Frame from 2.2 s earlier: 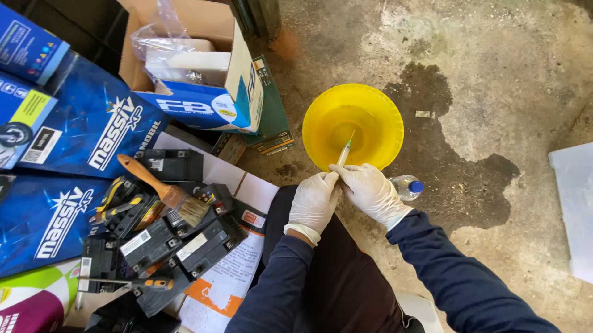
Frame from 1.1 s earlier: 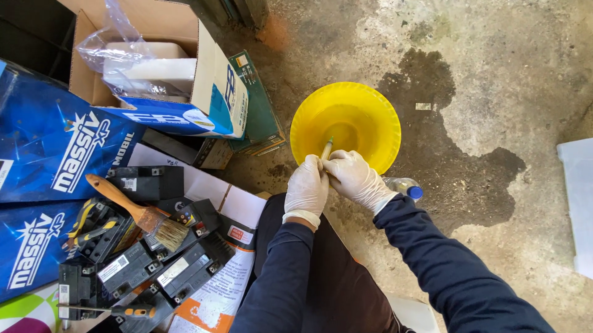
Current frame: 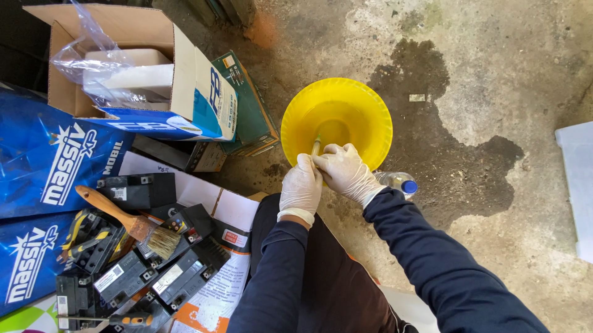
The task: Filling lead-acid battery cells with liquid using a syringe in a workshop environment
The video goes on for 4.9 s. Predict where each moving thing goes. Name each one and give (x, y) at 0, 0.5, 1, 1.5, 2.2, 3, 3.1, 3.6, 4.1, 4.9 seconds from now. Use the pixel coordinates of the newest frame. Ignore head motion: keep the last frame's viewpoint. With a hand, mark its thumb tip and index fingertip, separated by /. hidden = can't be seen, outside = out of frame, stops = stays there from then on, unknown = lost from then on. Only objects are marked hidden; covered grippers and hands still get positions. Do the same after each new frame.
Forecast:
left hand: (313, 168)/(310, 169) (311, 169)/(306, 170) (310, 173)/(305, 173) (308, 175)/(304, 176) (315, 171)/(309, 169) (310, 166)/(306, 170) (310, 166)/(307, 171) (310, 167)/(307, 170) (310, 166)/(306, 170) (316, 184)/(299, 170)
right hand: (319, 170)/(322, 169) (316, 167)/(316, 161) stops

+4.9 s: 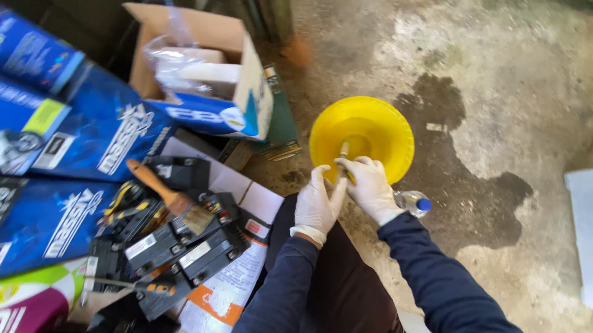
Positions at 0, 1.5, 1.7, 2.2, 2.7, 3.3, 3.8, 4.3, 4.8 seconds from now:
clear plastic syringe with green needle hub: (342, 159) outside outside outside outside outside outside outside outside
left hand: (342, 183)/(328, 169) outside outside outside outside stops
right hand: (345, 180)/(339, 163) outside outside outside outside outside outside outside outside

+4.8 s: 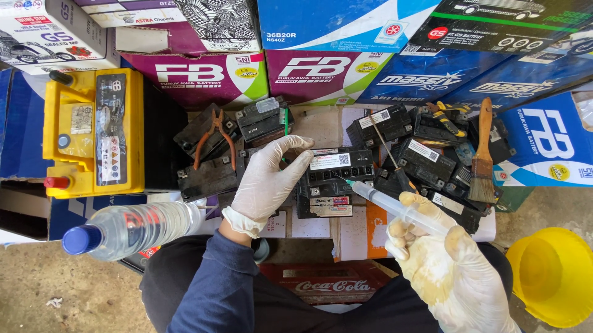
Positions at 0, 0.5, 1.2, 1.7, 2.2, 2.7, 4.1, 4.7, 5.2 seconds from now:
clear plastic syringe with green needle hub: (397, 209) (394, 206) (393, 204) (392, 201) (391, 199) (390, 198) (381, 165) (386, 142) (381, 136)
right hand: (460, 230)/(406, 200) (455, 223)/(404, 196) (445, 219)/(407, 196) (442, 216)/(408, 192) (439, 213)/(408, 190) (431, 209)/(406, 190) (399, 168)/(382, 130) (405, 130)/(398, 95) (399, 123)/(376, 118)

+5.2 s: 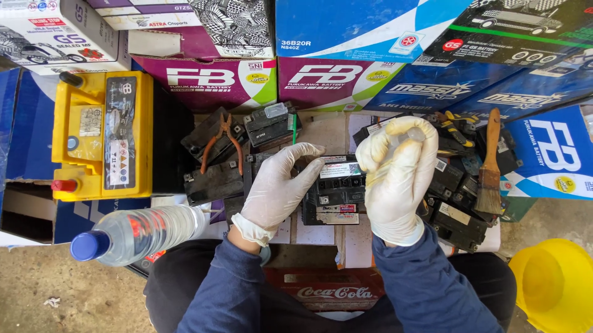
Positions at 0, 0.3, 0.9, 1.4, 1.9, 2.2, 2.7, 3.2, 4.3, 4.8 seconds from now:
clear plastic syringe with green needle hub: (397, 148) (387, 140) (400, 156) (394, 163) (393, 165) (441, 198) outside outside (557, 300) (548, 294)
left hand: (319, 161)/(323, 154) (320, 162)/(322, 156) (321, 163)/(324, 155) (322, 164)/(325, 154) (322, 164)/(326, 157) (319, 166)/(320, 155) outside/(570, 322) outside (528, 308)/(535, 307) (522, 304)/(529, 302)
right hand: (416, 135)/(392, 130) (411, 126)/(387, 126) (438, 143)/(405, 157) (429, 148)/(385, 161) (405, 152)/(386, 151) (429, 209)/(423, 198) (574, 323)/(591, 311) outside (549, 314)/(549, 298) (542, 307)/(538, 291)

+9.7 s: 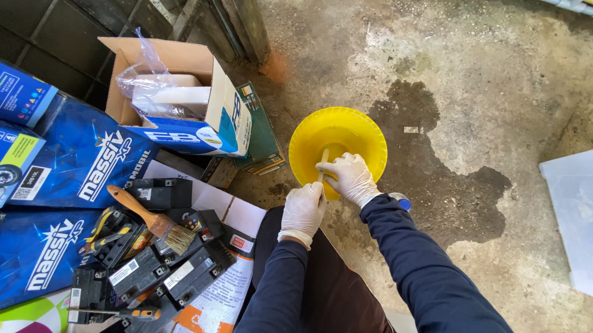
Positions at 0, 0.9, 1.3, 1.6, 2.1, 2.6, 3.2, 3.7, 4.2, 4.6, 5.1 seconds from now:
clear plastic syringe with green needle hub: (323, 165) (318, 172) (289, 213) outside outside outside outside outside outside outside outside
left hand: (321, 197)/(319, 196) (322, 204)/(314, 199) (268, 246)/(263, 232) (168, 324)/(191, 297) outside outside outside outside outside stops
right hand: (326, 177)/(322, 169) (322, 184)/(317, 171) (293, 220)/(276, 210) outside outside outside outside outside outside outside outside

